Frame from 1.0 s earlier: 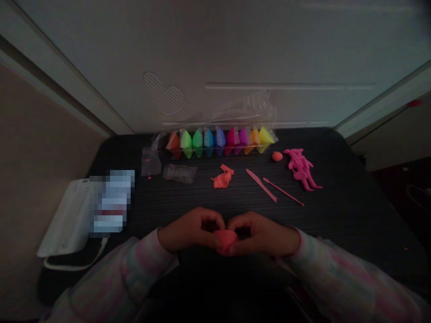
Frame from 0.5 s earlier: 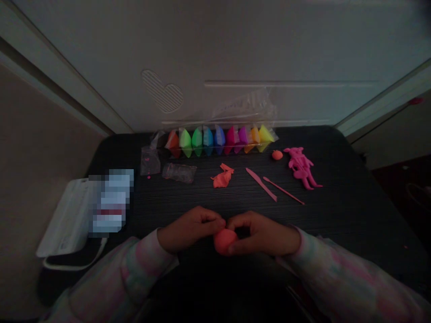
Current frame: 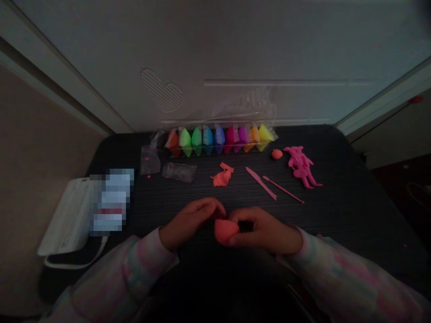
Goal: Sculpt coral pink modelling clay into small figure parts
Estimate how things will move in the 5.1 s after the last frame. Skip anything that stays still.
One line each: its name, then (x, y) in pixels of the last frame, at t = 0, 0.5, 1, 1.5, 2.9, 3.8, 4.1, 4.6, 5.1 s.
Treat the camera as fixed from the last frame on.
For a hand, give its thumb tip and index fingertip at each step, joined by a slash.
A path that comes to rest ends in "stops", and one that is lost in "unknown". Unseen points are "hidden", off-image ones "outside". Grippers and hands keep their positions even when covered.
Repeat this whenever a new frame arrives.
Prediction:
large coral clay cup-shaped piece: (226, 231) (228, 213) (227, 209) (229, 211) (227, 208) (227, 207) (229, 210) (229, 211) (225, 207)
left hand: (220, 204)/(223, 217) (228, 214)/(230, 204) (226, 226)/(226, 199) (225, 224)/(229, 199) (221, 217)/(226, 196) (219, 211)/(225, 192) (221, 209)/(230, 197) (222, 209)/(230, 199) (218, 196)/(229, 198)
right hand: (226, 244)/(229, 239) (232, 220)/(230, 224) (234, 229)/(230, 222) (231, 227)/(231, 223) (234, 223)/(235, 223) (235, 218)/(234, 219) (231, 225)/(231, 219) (234, 221)/(231, 219) (232, 218)/(227, 217)

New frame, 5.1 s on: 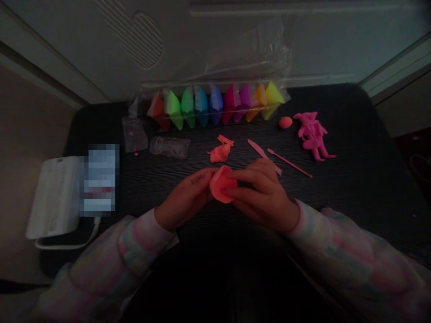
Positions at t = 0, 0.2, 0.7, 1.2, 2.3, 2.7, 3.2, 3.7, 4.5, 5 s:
large coral clay cup-shaped piece: (223, 184) (213, 187) (208, 189) (209, 193) (223, 200) (224, 201) (223, 203) (228, 201) stops
left hand: (214, 172)/(227, 173) (200, 162)/(226, 173) (205, 164)/(220, 177) (211, 170)/(224, 180) (226, 187)/(239, 195) (232, 198)/(245, 202) (231, 200)/(245, 203) (231, 197)/(244, 202) (230, 199)/(243, 204) (227, 198)/(242, 202)
right hand: (231, 196)/(225, 194) (222, 197)/(216, 198) (222, 198)/(218, 186) (230, 188)/(224, 176) (215, 224)/(213, 221) (214, 225)/(203, 213) (213, 225)/(200, 214) (214, 224)/(203, 217) (218, 225)/(209, 220) (220, 223)/(219, 228)

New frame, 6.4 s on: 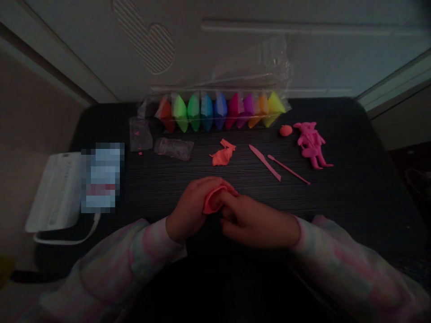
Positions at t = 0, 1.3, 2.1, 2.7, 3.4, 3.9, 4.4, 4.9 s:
large coral clay cup-shaped piece: (216, 196) (214, 195) (210, 193) (207, 201) (212, 207) (211, 210) (208, 197) (206, 195)
left hand: (223, 183)/(236, 193) (216, 175)/(225, 184) (202, 165)/(223, 173) (216, 178)/(223, 189) (222, 194)/(229, 200) (225, 200)/(233, 201) (209, 173)/(213, 181) (207, 172)/(211, 179)
right hand: (225, 225)/(215, 217) (218, 210)/(215, 209) (211, 207)/(208, 205) (214, 212)/(210, 207) (217, 212)/(210, 206) (216, 215)/(211, 212) (204, 220)/(207, 204) (211, 208)/(206, 201)

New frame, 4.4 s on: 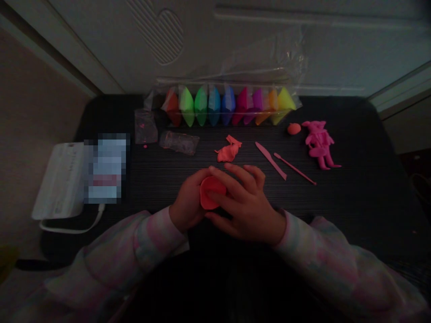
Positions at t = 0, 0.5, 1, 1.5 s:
large coral clay cup-shaped piece: (212, 193) (210, 191) (235, 181) (233, 198)
left hand: (213, 169)/(218, 176) (211, 167)/(216, 174) (220, 173)/(229, 166) (229, 206)/(228, 198)
right hand: (208, 215)/(211, 199) (215, 204)/(210, 196) (246, 190)/(235, 186) (246, 206)/(235, 202)

